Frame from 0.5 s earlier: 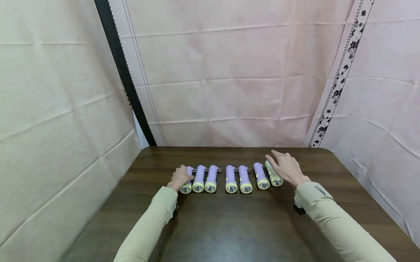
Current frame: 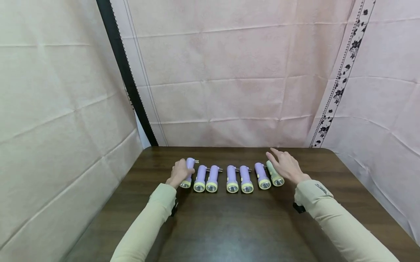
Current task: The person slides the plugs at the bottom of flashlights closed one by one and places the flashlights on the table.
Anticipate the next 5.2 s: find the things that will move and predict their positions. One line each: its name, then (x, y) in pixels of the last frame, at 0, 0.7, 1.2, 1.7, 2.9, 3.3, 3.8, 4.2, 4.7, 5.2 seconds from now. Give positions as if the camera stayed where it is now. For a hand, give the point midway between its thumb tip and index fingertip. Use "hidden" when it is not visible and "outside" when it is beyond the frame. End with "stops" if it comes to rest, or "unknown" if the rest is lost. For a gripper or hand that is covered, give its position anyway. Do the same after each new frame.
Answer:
purple flashlight with yellow rim: (188, 173) (201, 163) (212, 161) (218, 161) (222, 160) (224, 162) (225, 163) (221, 158) (196, 162) (188, 171)
left hand: (188, 168) (201, 158) (212, 156) (219, 157) (224, 157) (225, 158) (227, 158) (221, 154) (200, 153) (190, 162)
right hand: (267, 150) (256, 150) (248, 152) (239, 156) (234, 157) (234, 158) (234, 157) (236, 153) (243, 155) (245, 157)

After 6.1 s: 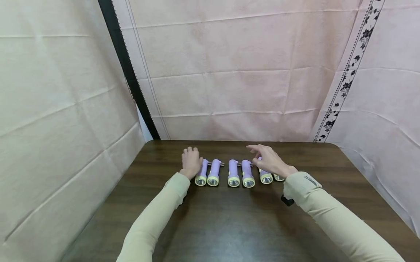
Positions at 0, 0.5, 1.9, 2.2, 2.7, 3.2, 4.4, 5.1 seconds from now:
purple flashlight with yellow rim: (202, 172) (203, 173) (219, 157) (222, 156) (224, 158) (226, 159) (224, 160) (204, 164)
left hand: (198, 156) (203, 165) (220, 151) (224, 151) (226, 152) (228, 153) (226, 151) (207, 154)
right hand: (249, 153) (252, 155) (241, 154) (238, 153) (238, 155) (238, 155) (237, 153) (246, 153)

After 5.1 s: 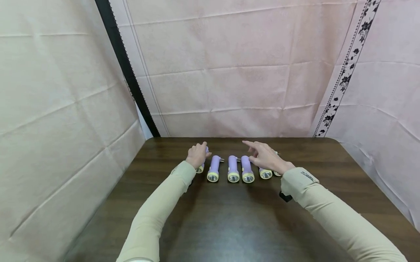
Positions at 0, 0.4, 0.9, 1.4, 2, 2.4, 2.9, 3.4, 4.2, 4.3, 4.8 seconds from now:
purple flashlight with yellow rim: (214, 168) (214, 168) (214, 168) (214, 168) (214, 168) (214, 170) (221, 158) (225, 157) (229, 160) stops
left hand: (207, 151) (205, 155) (205, 158) (205, 157) (216, 159) (215, 162) (221, 154) (227, 152) (231, 155) stops
right hand: (245, 149) (248, 150) (250, 150) (251, 151) (255, 152) (255, 152) (252, 148) (243, 151) (239, 153) stops

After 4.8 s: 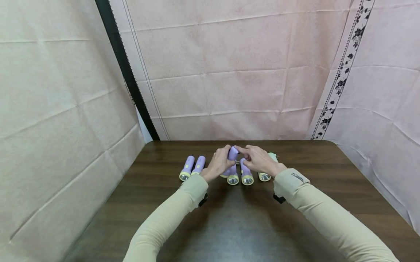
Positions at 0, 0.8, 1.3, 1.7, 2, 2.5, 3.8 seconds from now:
purple flashlight with yellow rim: (230, 162) (212, 164) stops
purple flashlight with yellow rim: (233, 175) (233, 175) (233, 175) (233, 175) (233, 175) (233, 175) (231, 158)
left hand: (232, 156) (215, 154) (214, 159) (215, 161) (215, 159) (231, 160) (234, 154)
right hand: (238, 154) (242, 155) (246, 158) (248, 158) (249, 158) (252, 158) (244, 154)

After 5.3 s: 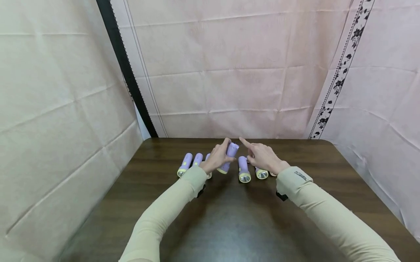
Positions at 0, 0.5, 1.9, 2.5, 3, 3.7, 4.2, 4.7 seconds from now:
purple flashlight with yellow rim: (228, 158) (220, 162) (224, 163) stops
purple flashlight with yellow rim: (243, 169) (243, 169) (245, 169) (242, 163) (242, 157) (244, 157) (246, 157) (239, 158)
left hand: (232, 151) (224, 153) (242, 159) (242, 156) (243, 153) (246, 153) (248, 153) (245, 149)
right hand: (243, 147) (245, 150) (253, 152) (259, 151) (255, 151) (254, 152) stops

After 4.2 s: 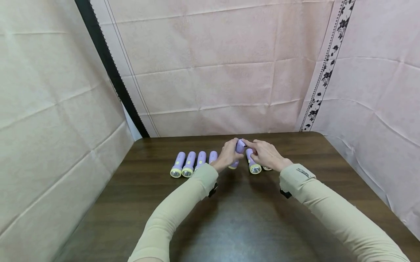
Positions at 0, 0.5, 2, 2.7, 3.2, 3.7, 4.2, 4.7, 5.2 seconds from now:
purple flashlight with yellow rim: (238, 154) (230, 154) (227, 165) stops
purple flashlight with yellow rim: (253, 162) (253, 162) (253, 162) (253, 162) (253, 159) (249, 152) (248, 152) (250, 152) (243, 156)
left hand: (240, 149) (237, 146) (229, 156) (251, 152) (250, 153) (248, 147) (248, 148) (251, 149) (247, 149)
right hand: (246, 147) (244, 145) (251, 146) (260, 148) (263, 149) (261, 144) stops

